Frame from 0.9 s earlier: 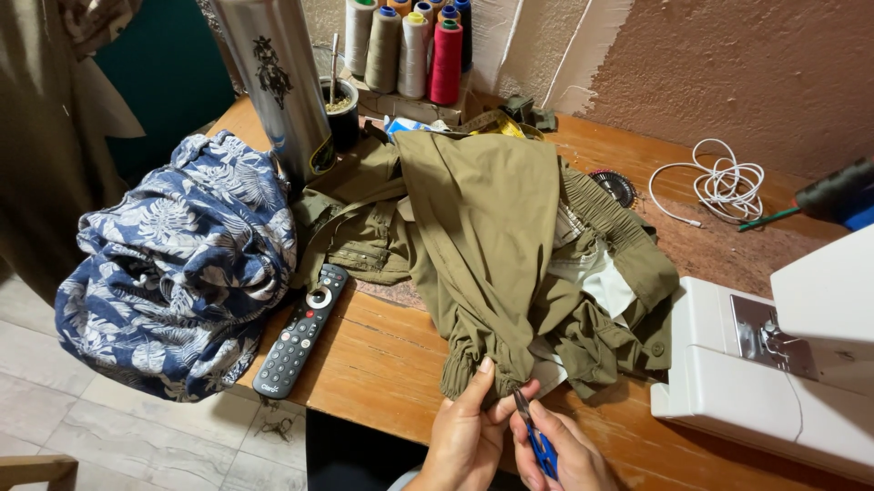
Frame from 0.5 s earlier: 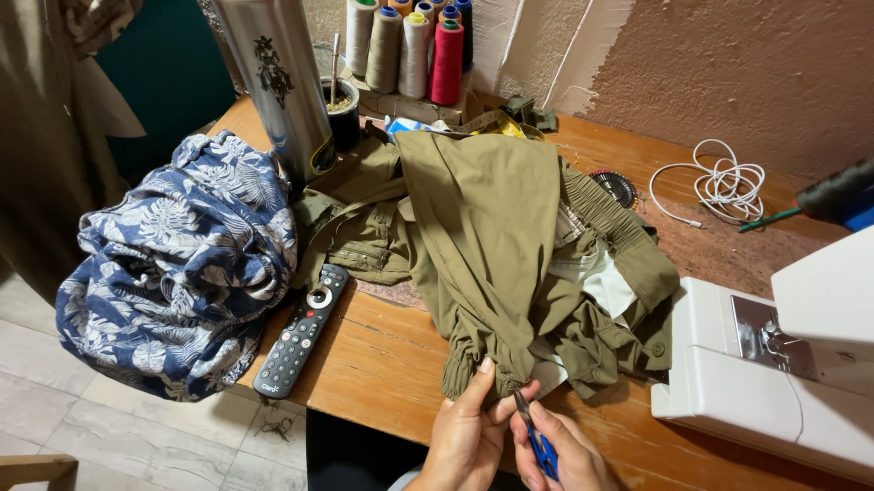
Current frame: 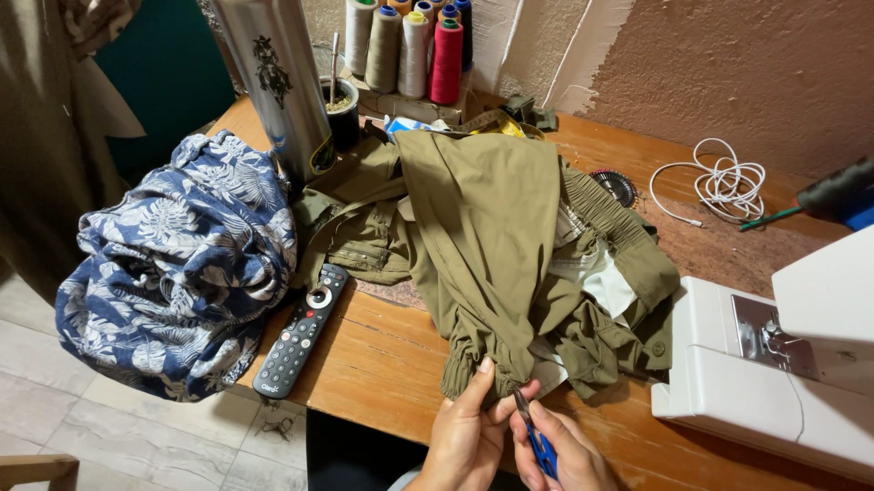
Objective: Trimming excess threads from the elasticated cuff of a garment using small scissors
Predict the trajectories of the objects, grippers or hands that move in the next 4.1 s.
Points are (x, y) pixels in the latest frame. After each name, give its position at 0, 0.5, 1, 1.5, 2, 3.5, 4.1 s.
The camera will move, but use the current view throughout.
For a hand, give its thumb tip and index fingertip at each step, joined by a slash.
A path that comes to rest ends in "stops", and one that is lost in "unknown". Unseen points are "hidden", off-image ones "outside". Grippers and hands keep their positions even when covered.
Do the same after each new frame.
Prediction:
small blue-handled thread snips: (537, 436) (532, 436) (523, 417) (525, 414) (526, 414) (534, 418) (534, 418)
right hand: (531, 401)/(510, 440) (527, 407)/(510, 435) (517, 416)/(510, 438) (521, 416)/(515, 438) (521, 415)/(515, 437) (510, 417)/(534, 424) (513, 417)/(514, 411)

